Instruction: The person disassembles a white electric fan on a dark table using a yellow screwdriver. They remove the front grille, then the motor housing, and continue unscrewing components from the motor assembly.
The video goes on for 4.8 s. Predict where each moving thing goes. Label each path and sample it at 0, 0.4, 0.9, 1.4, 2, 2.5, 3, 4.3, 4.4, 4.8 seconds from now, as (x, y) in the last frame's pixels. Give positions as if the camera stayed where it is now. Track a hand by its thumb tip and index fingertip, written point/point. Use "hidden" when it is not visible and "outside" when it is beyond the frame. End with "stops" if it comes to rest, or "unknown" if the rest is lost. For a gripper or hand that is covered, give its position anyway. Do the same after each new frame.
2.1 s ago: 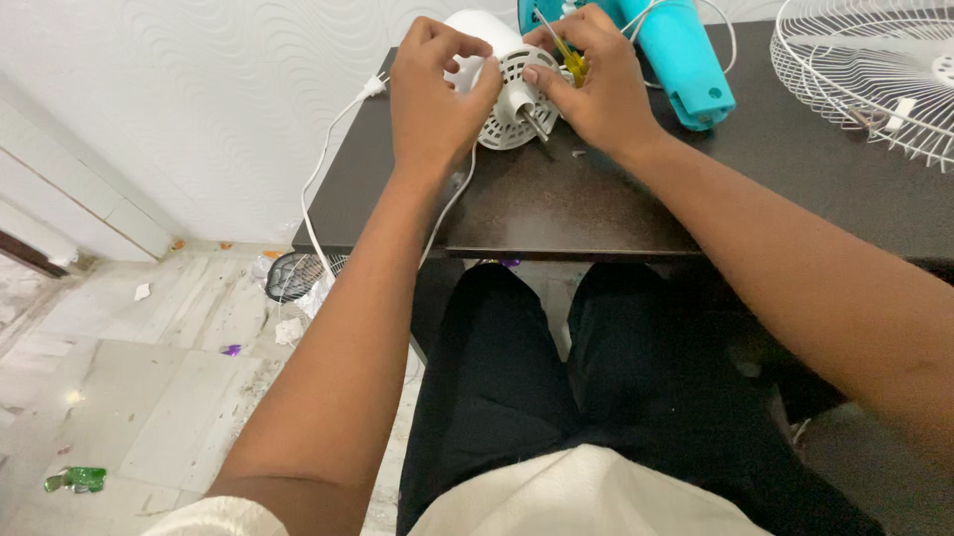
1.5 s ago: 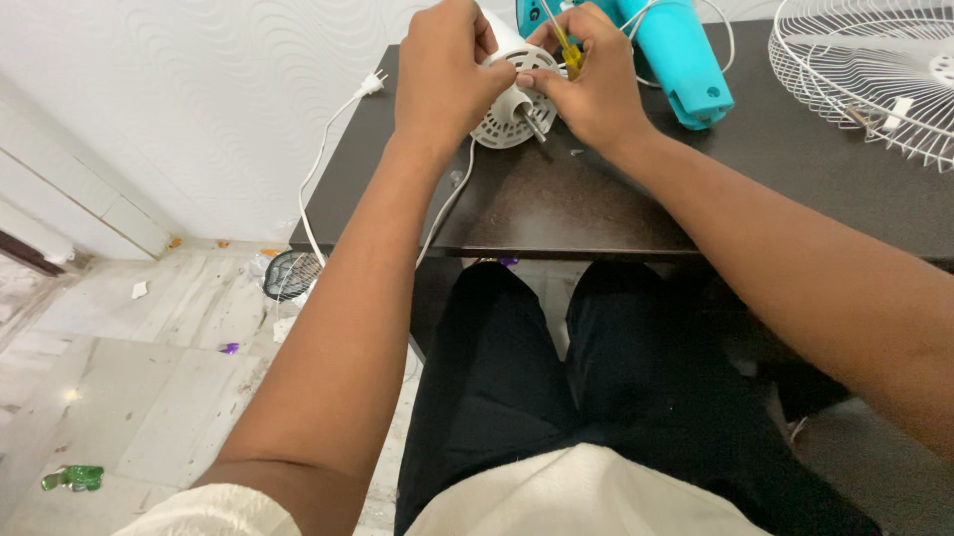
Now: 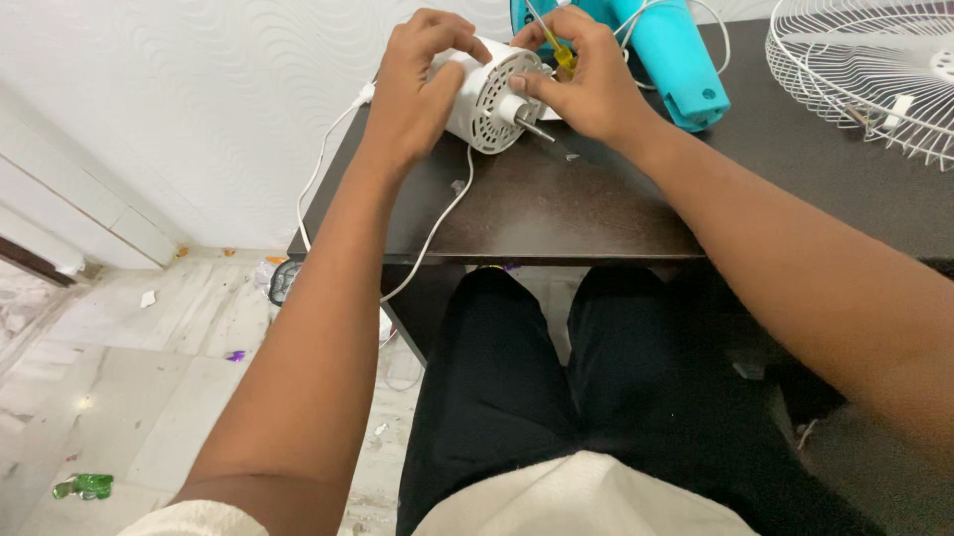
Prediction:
yellow screwdriver: (559, 49) hidden hidden hidden (573, 61) (590, 56) (592, 54) hidden hidden outside
round white perforated motor cover: (507, 103) (505, 101) (514, 98) (521, 95) (525, 95) (527, 104) (541, 109) outside (867, 5) (943, 36)
metal fan motor assembly: (529, 128) (529, 119) hidden hidden (497, 84) (494, 82) (492, 94) (505, 94) stops
left hand: (456, 81)/(477, 62) (483, 164)/(490, 43) (490, 154)/(484, 44) (487, 154)/(483, 42) (497, 157)/(479, 40) (483, 152)/(476, 42) (481, 151)/(477, 40) (492, 153)/(482, 32) stops
right hand: (514, 84)/(518, 51) (490, 162)/(510, 35) (497, 157)/(517, 34) (497, 153)/(533, 33) (523, 123)/(543, 44) (554, 73)/(544, 70) (560, 62)/(543, 66) outside outside (943, 82)/outside

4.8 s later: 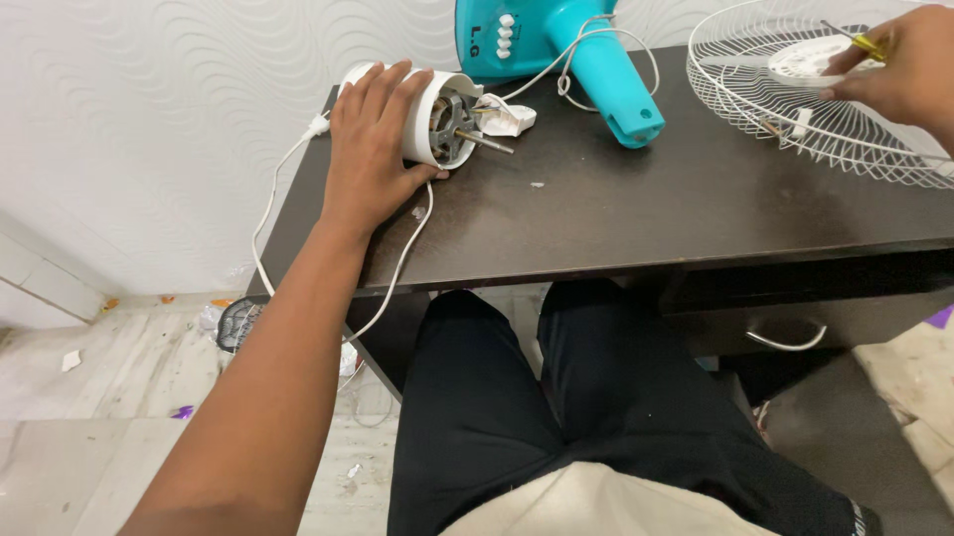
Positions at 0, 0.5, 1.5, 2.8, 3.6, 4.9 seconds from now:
yellow screwdriver: (865, 43) (684, 89) (518, 140) (534, 129) (551, 115) (571, 100)
white cylindrical motor housing: (407, 110) (411, 111) (414, 117) (425, 123) (416, 127) (365, 133)
round white perforated motor cover: (817, 58) (795, 81) stops
metal fan motor assembly: (452, 125) (459, 129) (468, 124) (486, 130) (479, 134) (484, 125)
left hand: (445, 180)/(426, 74) (449, 180)/(437, 74) (469, 165)/(359, 73) (384, 125)/(357, 103) (374, 123)/(350, 99) (362, 101)/(294, 81)
right hand: (823, 96)/(838, 80) (638, 104)/(641, 93) (497, 148)/(500, 163) (509, 140)/(498, 134) (526, 116)/(515, 149) (549, 111)/(550, 130)

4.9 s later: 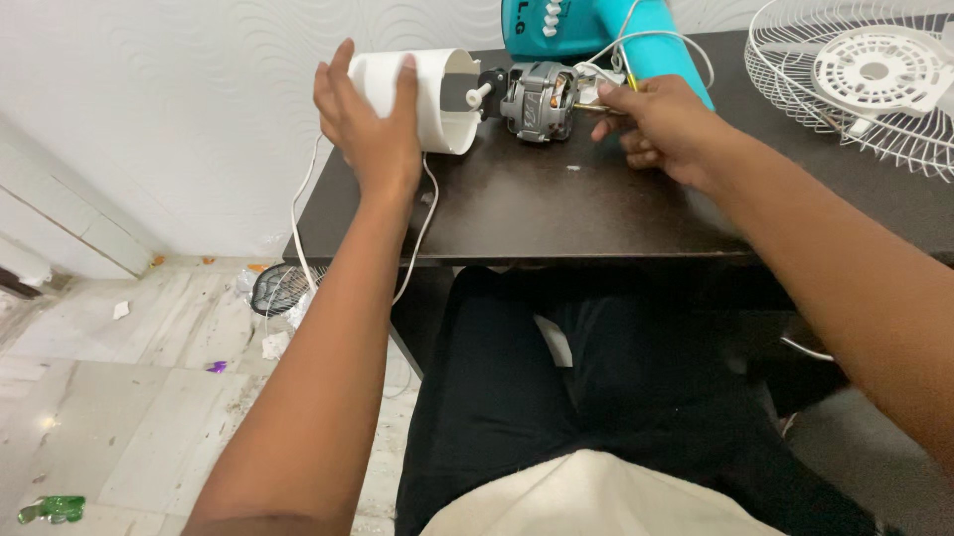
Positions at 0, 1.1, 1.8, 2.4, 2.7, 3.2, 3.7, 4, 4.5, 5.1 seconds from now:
yellow screwdriver: (630, 79) (631, 92) (629, 94) (633, 86) (652, 74) (642, 77) (614, 104) (630, 89) (640, 88) (628, 94)
white cylindrical motor housing: (414, 100) (413, 67) stops
metal fan motor assembly: (534, 101) (536, 102) (539, 103) (540, 106) (536, 101) (522, 101) (521, 111) (521, 112) (513, 105) (510, 104)
left hand: (413, 68)/(346, 44) (396, 96)/(366, 27) (507, 120)/(485, 37) (530, 153)/(531, 65) (541, 144)/(521, 43) (510, 96)/(492, 66) (500, 72)/(492, 94) (498, 72)/(487, 102) (489, 64)/(475, 110) (486, 64)/(479, 107)
right hand: (605, 90)/(603, 111) (599, 102)/(596, 108) (594, 118)/(599, 114) (598, 103)/(600, 112) (605, 82)/(609, 102) (580, 103)/(586, 61) (568, 144)/(579, 104) (583, 120)/(597, 91) (603, 90)/(611, 92) (619, 76)/(621, 93)

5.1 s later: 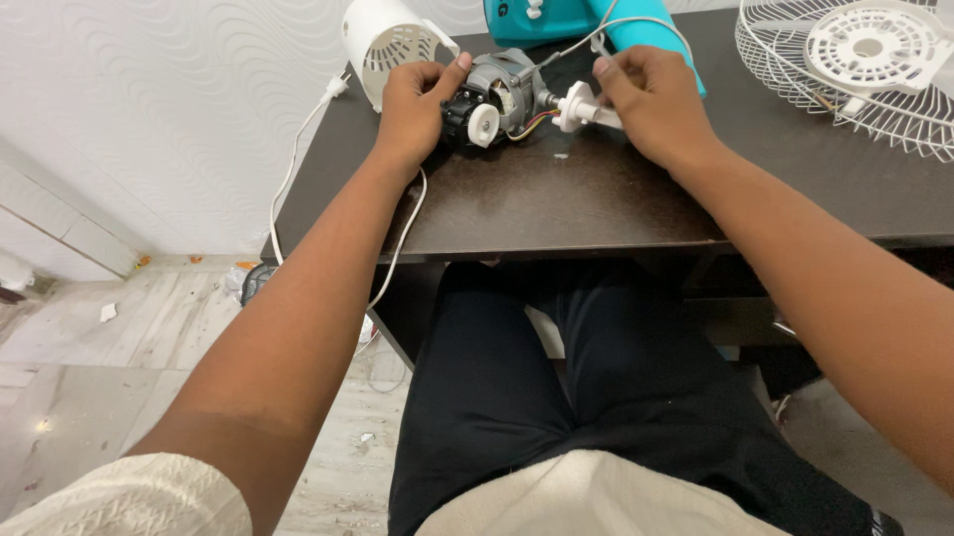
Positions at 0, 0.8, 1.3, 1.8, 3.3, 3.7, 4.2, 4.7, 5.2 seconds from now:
yellow screwdriver: (609, 84) (592, 93) (585, 95) (586, 95) (619, 76) (631, 78) (642, 77) (624, 72) (632, 76)
metal fan motor assembly: (493, 97) (503, 103) (513, 113) (520, 111) (561, 112) (550, 114) (550, 107) (545, 101) (546, 99)
left hand: (468, 57)/(462, 101) (486, 55)/(476, 111) (513, 69)/(476, 103) (471, 45)/(470, 100) (547, 146)/(562, 47) (534, 155)/(550, 67) (543, 143)/(553, 50) (537, 147)/(548, 50) (541, 154)/(545, 46)
right hand: (601, 66)/(603, 83) (547, 131)/(562, 90) (557, 110)/(560, 85) (551, 109)/(559, 100) (600, 72)/(592, 91) (609, 89)/(606, 100) (602, 88)/(616, 101) (637, 77)/(622, 68) (620, 79)/(619, 75)

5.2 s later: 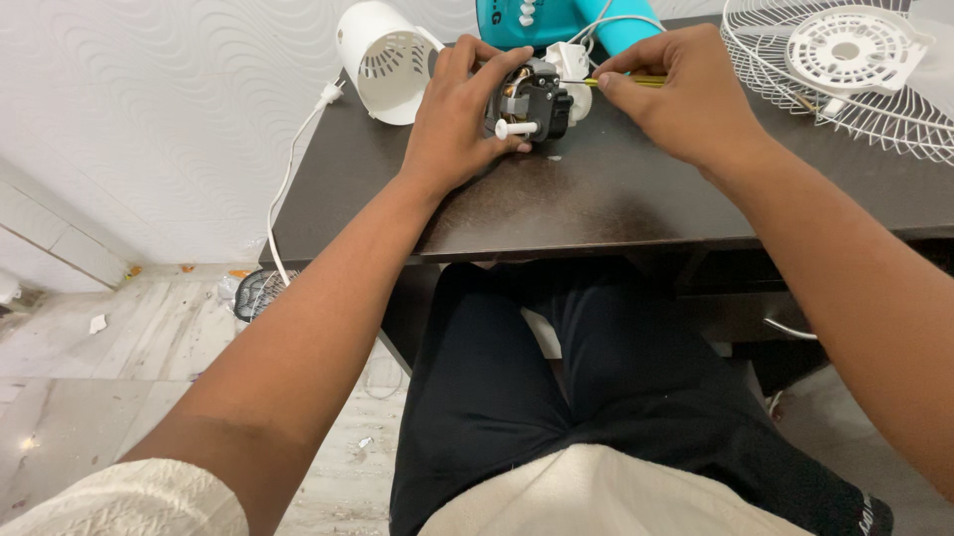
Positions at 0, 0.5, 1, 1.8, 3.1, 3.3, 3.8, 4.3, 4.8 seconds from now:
yellow screwdriver: (614, 80) (600, 82) (618, 81) (592, 86) (610, 84) (616, 91) (609, 106) (608, 116) (604, 125)
left hand: (528, 156)/(530, 52) (531, 154)/(533, 52) (528, 157)/(532, 53) (528, 153)/(530, 56) (531, 152)/(533, 54) (522, 152)/(530, 54) (551, 150)/(519, 79) (526, 103)/(514, 79) (587, 103)/(595, 129)
right hand: (603, 83)/(601, 80) (608, 72)/(621, 85) (602, 86)/(601, 67) (599, 80)/(602, 107) (604, 96)/(593, 74) (606, 89)/(619, 93) (589, 108)/(596, 94) (592, 123)/(589, 104) (597, 124)/(598, 94)

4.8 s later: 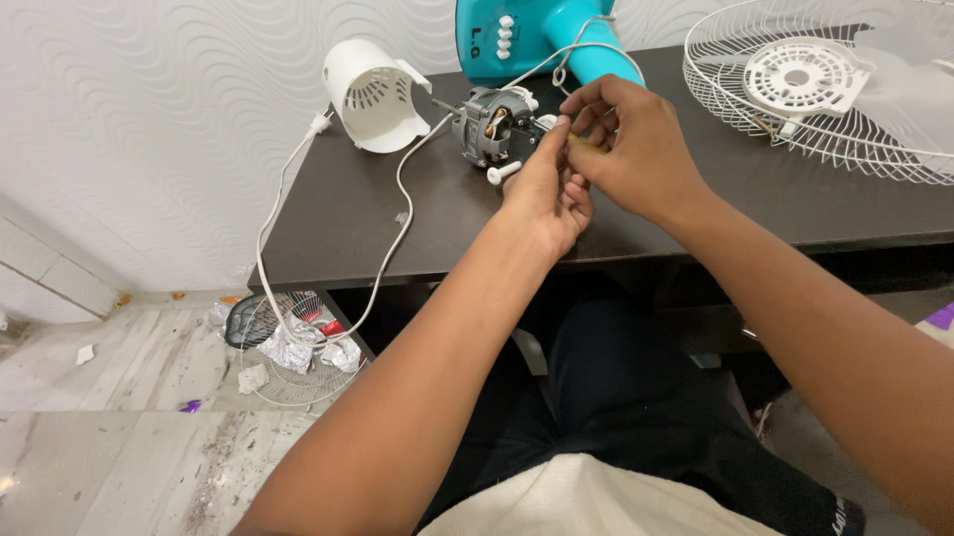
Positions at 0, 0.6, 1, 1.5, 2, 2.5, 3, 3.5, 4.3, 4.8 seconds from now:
yellow screwdriver: (578, 141) (589, 126) (590, 127) (591, 124) (597, 118) (599, 111) (603, 108) (606, 113) (605, 115) (578, 91)
left hand: (563, 120)/(571, 145) (569, 107)/(575, 127) (580, 112)/(582, 125) (578, 112)/(582, 122) (580, 108)/(588, 118) (584, 99)/(588, 108) (583, 95)/(590, 108) (595, 95)/(594, 110) (588, 105)/(597, 120) (536, 116)/(588, 137)
right hand: (571, 141)/(571, 112) (602, 135)/(603, 119) (607, 132)/(609, 126) (612, 129)/(613, 119) (615, 123)/(620, 114) (619, 116)/(621, 97) (627, 115)/(623, 91) (631, 116)/(626, 96) (636, 115)/(636, 102) (616, 96)/(620, 95)

